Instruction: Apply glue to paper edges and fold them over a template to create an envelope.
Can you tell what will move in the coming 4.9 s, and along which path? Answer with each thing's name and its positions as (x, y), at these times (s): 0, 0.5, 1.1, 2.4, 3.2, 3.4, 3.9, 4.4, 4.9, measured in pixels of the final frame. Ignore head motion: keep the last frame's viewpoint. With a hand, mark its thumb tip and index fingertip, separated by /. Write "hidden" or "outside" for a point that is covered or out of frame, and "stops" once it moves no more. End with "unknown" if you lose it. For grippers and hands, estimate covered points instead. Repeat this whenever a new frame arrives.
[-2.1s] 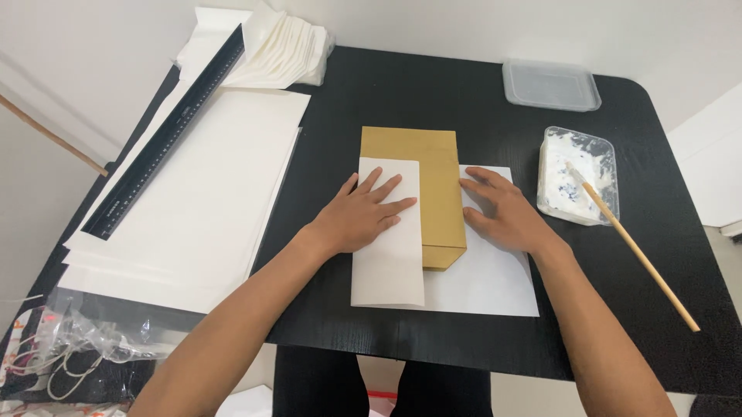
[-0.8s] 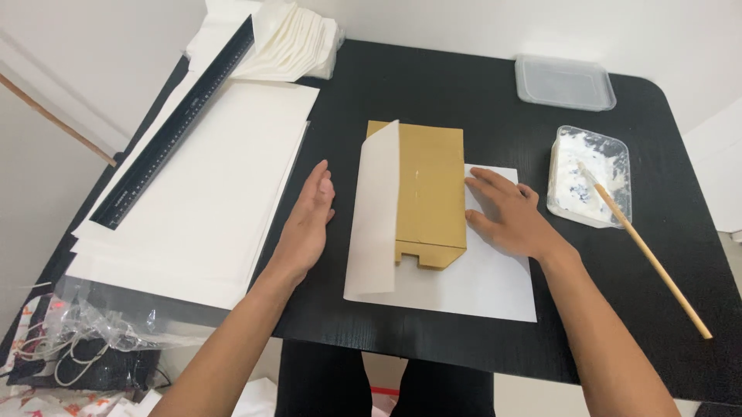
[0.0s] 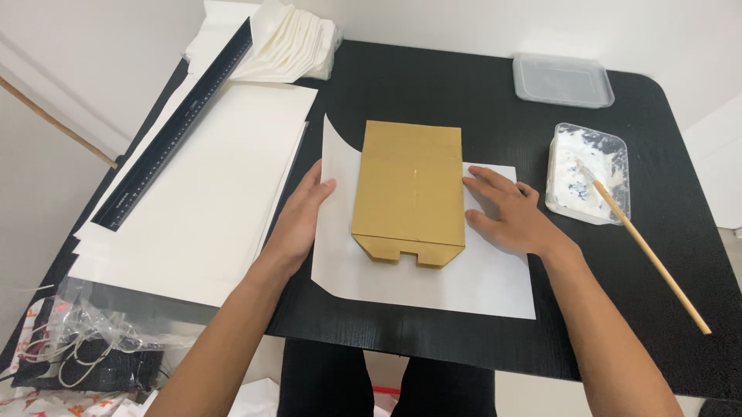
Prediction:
white paper sheet: (424, 283) (406, 280) (405, 280) (406, 282) (409, 282) (412, 282) (418, 283) (414, 284) (433, 289)
left hand: (344, 171)/(336, 150) (306, 213)/(300, 174) (341, 211)/(339, 195) (340, 206)/(327, 179) (340, 226)/(321, 194) (346, 231)/(333, 194) (330, 212)/(322, 185) (318, 209)/(306, 169) (382, 214)/(369, 192)

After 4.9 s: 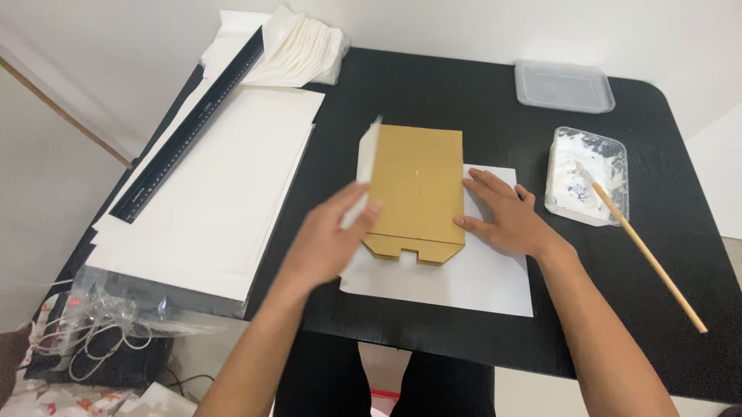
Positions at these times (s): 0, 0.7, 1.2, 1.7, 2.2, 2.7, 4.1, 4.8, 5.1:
white paper sheet: (429, 281) (461, 285) (441, 279) (445, 276) (451, 274) (454, 268) (422, 233) stops
gold cardboard box template: (414, 192) (414, 192) (414, 192) (426, 172) (427, 175) (423, 175) (398, 135) stops
left hand: (380, 208)/(370, 189) (463, 256)/(427, 212) (395, 222)/(414, 214) (405, 226)/(414, 203) (409, 228)/(414, 207) (408, 229)/(413, 207) (410, 231)/(409, 195) (416, 231)/(420, 207) (417, 237)/(420, 207)
right hand: (454, 220)/(464, 184) (455, 218)/(462, 184) (453, 217)/(462, 184) (450, 214)/(456, 180) (456, 194)/(491, 163) (499, 198)/(529, 166) (448, 204)/(455, 178) (433, 209)/(439, 182) (433, 210)/(436, 183)

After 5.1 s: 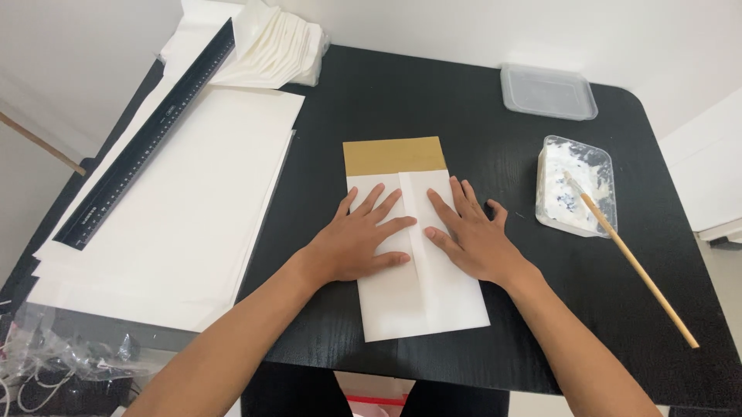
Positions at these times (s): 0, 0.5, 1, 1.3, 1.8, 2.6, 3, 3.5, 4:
left hand: (413, 258)/(413, 222) (410, 258)/(411, 223) (409, 261)/(395, 207) (412, 259)/(403, 209) (367, 231)/(365, 212) (370, 236)/(378, 215) (373, 241)/(385, 221) (354, 342)/(371, 309) (370, 334)/(392, 313)
right hand: (428, 227)/(428, 196) (458, 220)/(454, 185) (440, 226)/(438, 195) (434, 228)/(431, 200) (435, 228)/(431, 199) (423, 233)/(418, 203) (415, 240)/(410, 210) stops

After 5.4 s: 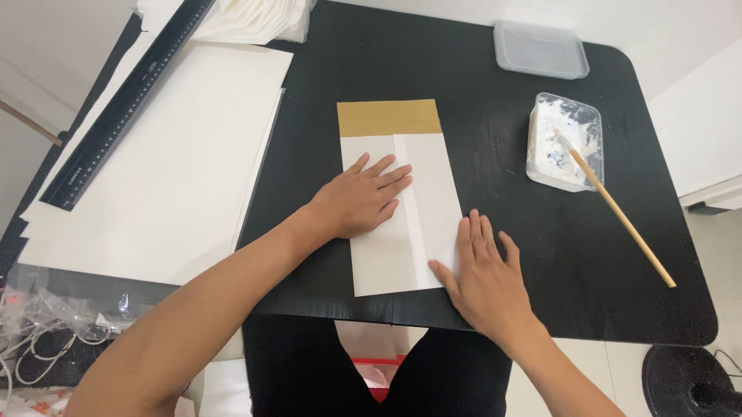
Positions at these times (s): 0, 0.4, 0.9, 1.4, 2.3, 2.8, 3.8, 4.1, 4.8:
white paper sheet: (403, 212) (405, 212) (405, 212) (390, 217) (388, 213) (386, 211) (411, 249) stops
gold cardboard box template: (388, 118) (386, 118) (382, 118) (362, 123) (363, 117) (363, 118) (366, 179) (363, 172) (358, 171)
wooden-handled glue brush: (616, 208) (616, 208) (616, 208) (616, 208) (616, 208) (616, 208) (616, 206) (655, 171) (670, 104)
left hand: (398, 204)/(410, 179) (396, 203)/(409, 177) (392, 205)/(405, 178) (377, 211)/(389, 184) (379, 205)/(390, 179) (378, 204)/(391, 176) (388, 175)/(395, 166) (409, 174)/(409, 168) (413, 173)/(398, 169)
right hand: (431, 263)/(464, 224) (441, 319)/(473, 260) (453, 342)/(481, 280) (443, 299)/(458, 246) (404, 194)/(424, 159) (447, 300)/(454, 255) (594, 229)/(631, 216) (635, 171)/(643, 161) (637, 109)/(635, 111)

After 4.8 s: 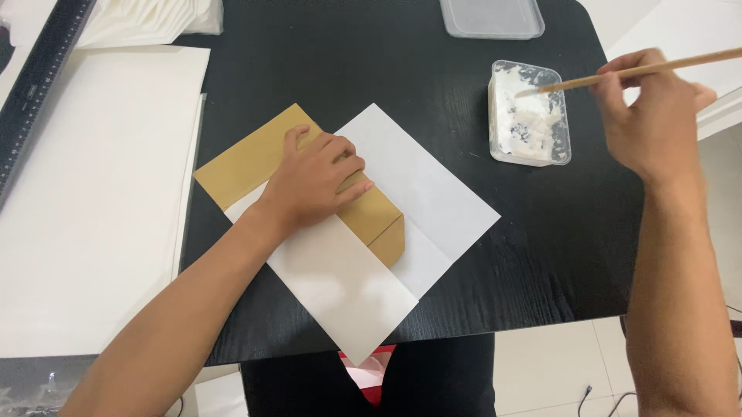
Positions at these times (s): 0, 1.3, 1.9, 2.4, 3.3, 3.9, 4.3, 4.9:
wooden-handled glue brush: (638, 72) (655, 101) (660, 106) (673, 90) (652, 121) (635, 110) (517, 133) (472, 144)
left hand: (368, 179)/(352, 175) (363, 168)/(361, 173) (381, 165)/(390, 163) (383, 165)/(400, 162) (385, 170)/(399, 163) (384, 171)/(397, 163) (386, 175)/(388, 150) (385, 174)/(385, 147)
right hand: (601, 78)/(599, 78) (640, 101)/(619, 110) (620, 108)/(604, 112) (707, 83)/(679, 87) (616, 127)/(595, 135) (641, 103)/(625, 108) (475, 118)/(477, 124) (442, 126)/(447, 127)

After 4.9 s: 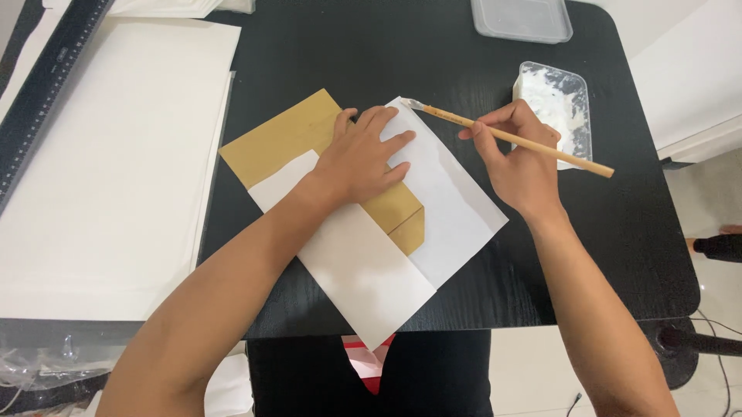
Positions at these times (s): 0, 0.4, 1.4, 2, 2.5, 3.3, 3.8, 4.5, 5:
wooden-handled glue brush: (507, 137) (507, 155) (535, 200) (562, 236) (590, 262) (690, 207) (683, 156) (679, 151) (682, 147)
right hand: (475, 119)/(478, 121) (471, 142)/(474, 136) (508, 187)/(502, 178) (533, 223)/(526, 215) (559, 250)/(550, 240) (700, 211)/(692, 212) (631, 153)/(627, 153) (635, 152)/(628, 151) (645, 144)/(639, 144)

